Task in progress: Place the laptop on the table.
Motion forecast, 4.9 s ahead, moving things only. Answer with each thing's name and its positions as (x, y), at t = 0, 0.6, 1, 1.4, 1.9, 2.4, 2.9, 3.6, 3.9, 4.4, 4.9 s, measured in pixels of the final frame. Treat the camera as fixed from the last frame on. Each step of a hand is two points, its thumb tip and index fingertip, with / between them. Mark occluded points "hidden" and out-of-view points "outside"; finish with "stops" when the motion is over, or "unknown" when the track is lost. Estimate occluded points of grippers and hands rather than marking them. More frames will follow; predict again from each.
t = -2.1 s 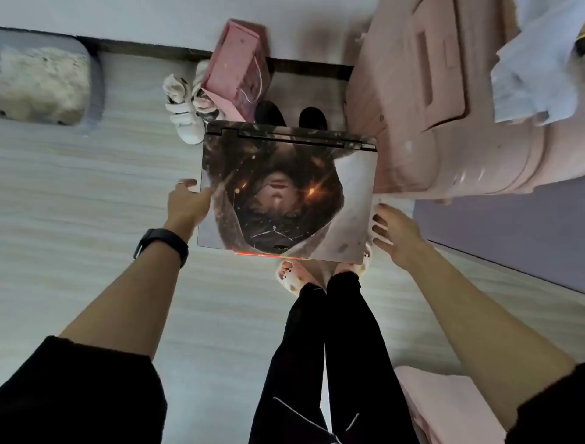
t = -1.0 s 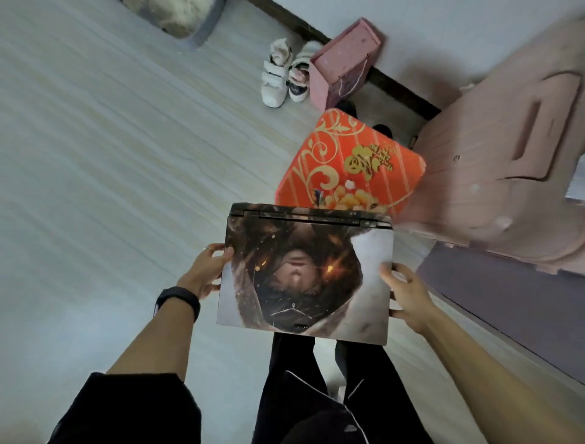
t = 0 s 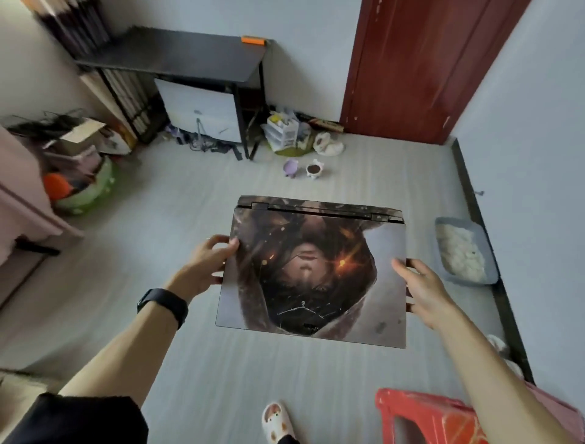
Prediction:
laptop with hooded-face artwork on its lid: (313, 270) (206, 177) (172, 114) (148, 82) (148, 57) (144, 34) (153, 34) (170, 40) (175, 39) (175, 41) (171, 36)
left hand: (241, 240)/(238, 243) (133, 163)/(132, 171) (106, 102)/(107, 112) (93, 68)/(94, 77) (103, 42)/(102, 50) (107, 23)/(107, 31) (126, 26)/(125, 32) (150, 41)/(150, 44) (156, 42)/(156, 41) (157, 42)/(156, 45) (155, 46)/(155, 42)
right hand: (392, 260)/(391, 264) (260, 151)/(263, 158) (214, 87)/(218, 94) (185, 60)/(188, 67) (180, 43)/(182, 48) (173, 23)/(175, 29) (177, 25)/(183, 32) (195, 41)/(202, 49) (200, 41)/(206, 49) (199, 45)/(204, 51) (186, 49)/(198, 51)

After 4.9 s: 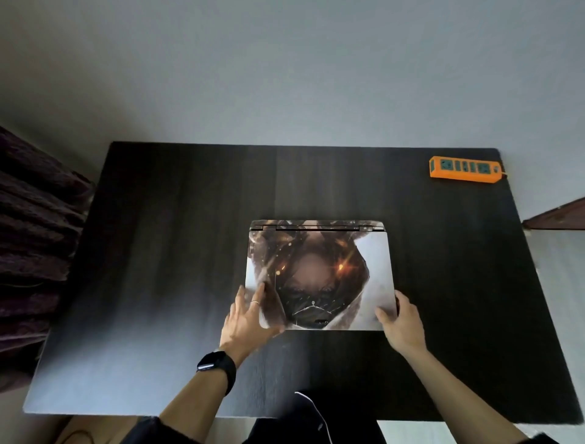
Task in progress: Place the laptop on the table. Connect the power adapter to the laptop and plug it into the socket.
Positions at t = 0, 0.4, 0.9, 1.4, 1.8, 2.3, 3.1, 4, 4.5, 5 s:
laptop with hooded-face artwork on its lid: (318, 274) (319, 274) (318, 255) (320, 235) (310, 228) stops
left hand: (284, 326)/(259, 281) (266, 331)/(256, 288) (274, 309)/(264, 262) (266, 305)/(260, 266) (267, 365)/(264, 338) outside outside outside outside outside
right hand: (373, 310)/(393, 294) (368, 342)/(397, 313) (370, 311)/(394, 286) (370, 295)/(393, 285) (320, 364)/(316, 346) outside outside outside outside outside

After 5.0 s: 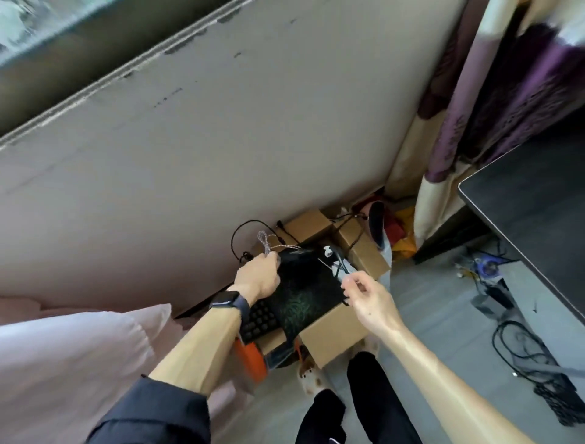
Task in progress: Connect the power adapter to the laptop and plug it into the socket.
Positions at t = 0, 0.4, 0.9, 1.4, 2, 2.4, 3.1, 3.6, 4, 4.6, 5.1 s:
black power adapter with cables: (285, 264) (286, 203) (362, 133) outside outside outside hidden hidden outside outside outside
left hand: (275, 268)/(273, 264) (258, 188)/(275, 189) outside unknown
right hand: (345, 277)/(342, 291) (415, 257)/(400, 266) outside unknown

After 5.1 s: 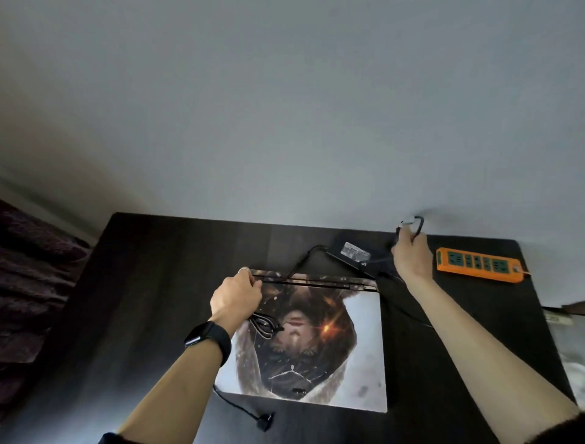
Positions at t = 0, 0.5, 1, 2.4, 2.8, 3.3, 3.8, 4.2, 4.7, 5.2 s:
black power adapter with cables: (356, 255) (366, 255) (371, 250) (341, 276) (345, 261) (353, 254) (362, 255) (365, 253) (359, 252) (354, 249)
left hand: (258, 279)/(250, 285) (292, 311)/(285, 289) (271, 342)/(256, 323) (220, 364)/(238, 348) (205, 296)/(211, 286) (290, 266)/(288, 265) (302, 259)/(299, 268) (277, 264)/(274, 267) (317, 292)/(301, 274) (319, 297)/(300, 274)
right hand: (408, 227)/(400, 240) (527, 278)/(530, 289) (484, 404)/(512, 409) (262, 384)/(256, 357) (259, 299)/(262, 269) (309, 284)/(309, 275) (326, 266)/(325, 263) (331, 258)/(331, 257) (326, 260)/(323, 259) (330, 258)/(323, 256)

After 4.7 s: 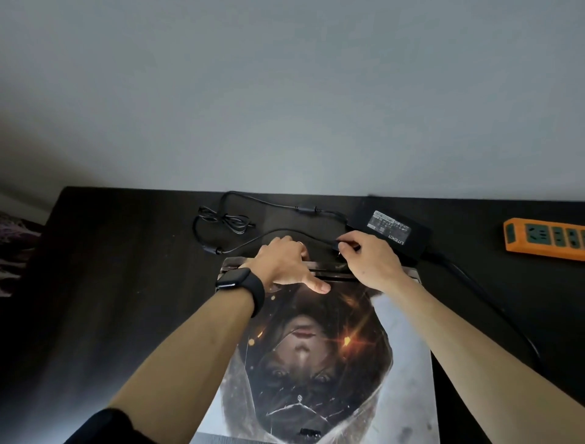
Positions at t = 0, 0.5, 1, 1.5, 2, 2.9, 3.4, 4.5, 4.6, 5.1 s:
laptop with hooded-face artwork on its lid: (318, 352) (312, 362) (301, 390) (307, 400) (308, 400) (302, 427) (298, 410) (304, 376) (304, 377) (299, 367)
left hand: (330, 288)/(306, 260) (334, 304)/(303, 268) (333, 329)/(295, 286) (337, 337)/(298, 292) (336, 338)/(298, 294) (319, 367)/(293, 323) (312, 333)/(288, 306) (232, 261)/(241, 254) (238, 258)/(246, 253) (321, 298)/(317, 271)
right hand: (341, 242)/(336, 239) (349, 242)/(338, 240) (340, 262)/(327, 257) (370, 267)/(353, 261) (354, 274)/(340, 272) (295, 318)/(299, 326) (307, 298)/(308, 301) (361, 313)/(374, 289) stops

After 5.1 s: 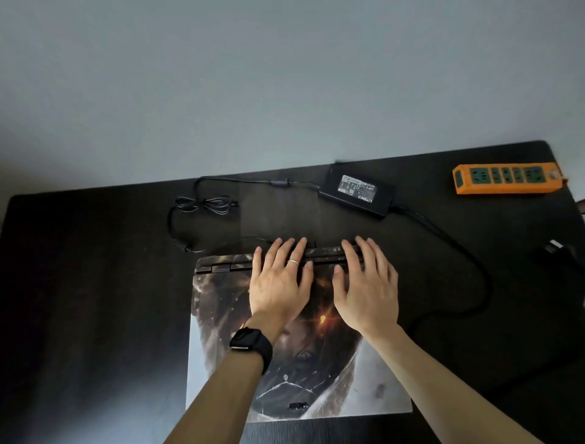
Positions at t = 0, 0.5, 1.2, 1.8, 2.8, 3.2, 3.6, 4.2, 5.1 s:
black power adapter with cables: (357, 190) (357, 190) (357, 190) (395, 191) (351, 190) (355, 185) (358, 177) (366, 181) (365, 176)
left hand: (307, 262)/(299, 239) (313, 253)/(304, 242) (385, 270)/(371, 245) (583, 260)/(551, 267) (473, 171)/(463, 166) (483, 161)/(482, 157) (494, 168)/(487, 158) (506, 184)/(501, 166) (507, 184)/(506, 166)
right hand: (342, 270)/(350, 246) (341, 271)/(349, 248) (537, 270)/(543, 254) (571, 287)/(558, 285) (518, 178)/(518, 166) stops

